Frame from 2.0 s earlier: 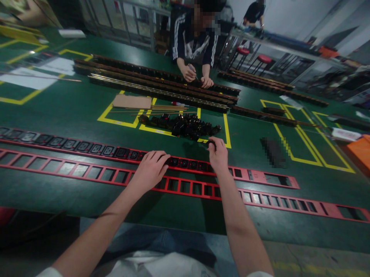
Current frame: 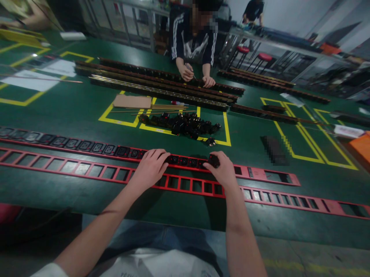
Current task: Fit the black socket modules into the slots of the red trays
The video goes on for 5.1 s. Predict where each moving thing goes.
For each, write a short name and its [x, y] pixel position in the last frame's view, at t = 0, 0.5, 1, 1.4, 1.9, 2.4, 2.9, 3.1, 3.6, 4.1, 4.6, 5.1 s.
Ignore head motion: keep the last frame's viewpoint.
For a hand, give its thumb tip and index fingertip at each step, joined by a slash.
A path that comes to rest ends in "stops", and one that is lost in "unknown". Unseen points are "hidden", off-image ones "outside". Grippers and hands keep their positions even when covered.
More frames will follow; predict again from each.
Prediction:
right hand: [205, 161]/[209, 155] [208, 166]/[210, 161] [210, 165]/[209, 159] [209, 166]/[206, 158] [209, 168]/[207, 159] [209, 169]/[208, 160] [209, 168]/[209, 162] [209, 168]/[210, 162] [208, 168]/[208, 162] stops

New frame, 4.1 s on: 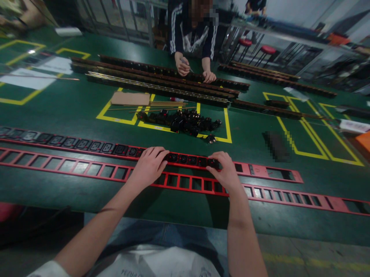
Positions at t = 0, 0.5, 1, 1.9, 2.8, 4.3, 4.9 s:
small bunch of black socket modules: hidden hidden hidden hidden [191, 129] [182, 128] [188, 136]
right hand: [208, 165]/[208, 159] [207, 165]/[207, 159] [206, 166]/[207, 159] [208, 164]/[208, 159] [215, 160]/[211, 160] [176, 135]/[172, 126] [199, 137]/[200, 129]

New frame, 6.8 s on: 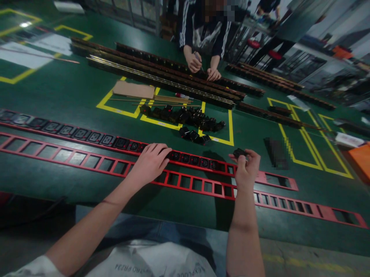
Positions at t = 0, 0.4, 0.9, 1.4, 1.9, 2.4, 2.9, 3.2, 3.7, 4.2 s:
black socket module: [239, 154] [244, 154] [235, 162] [242, 168] [235, 167] [236, 167] [236, 167] [229, 169] [225, 166] [226, 165]
right hand: [242, 155]/[245, 151] [238, 156]/[250, 153] [239, 155]/[235, 160] [236, 166]/[236, 163] [230, 166]/[229, 161] [231, 164]/[232, 161] [231, 166]/[231, 161] [225, 167]/[225, 164] [223, 164]/[220, 160] [222, 163]/[220, 158]

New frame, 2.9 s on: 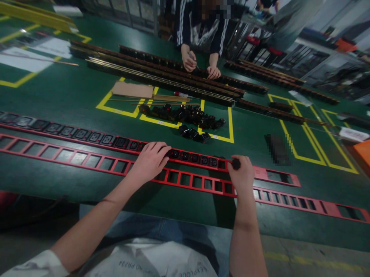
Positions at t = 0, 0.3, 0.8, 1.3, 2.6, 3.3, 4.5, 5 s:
black socket module: [236, 164] [229, 166] [225, 163] [225, 162] [222, 161] [221, 161] [224, 165] [226, 166]
right hand: [231, 163]/[231, 158] [225, 164]/[224, 161] [222, 161]/[219, 157] [222, 160]/[220, 155] [221, 159]/[218, 160] [220, 159]/[216, 158] [222, 161]/[220, 163] [223, 161]/[222, 162]

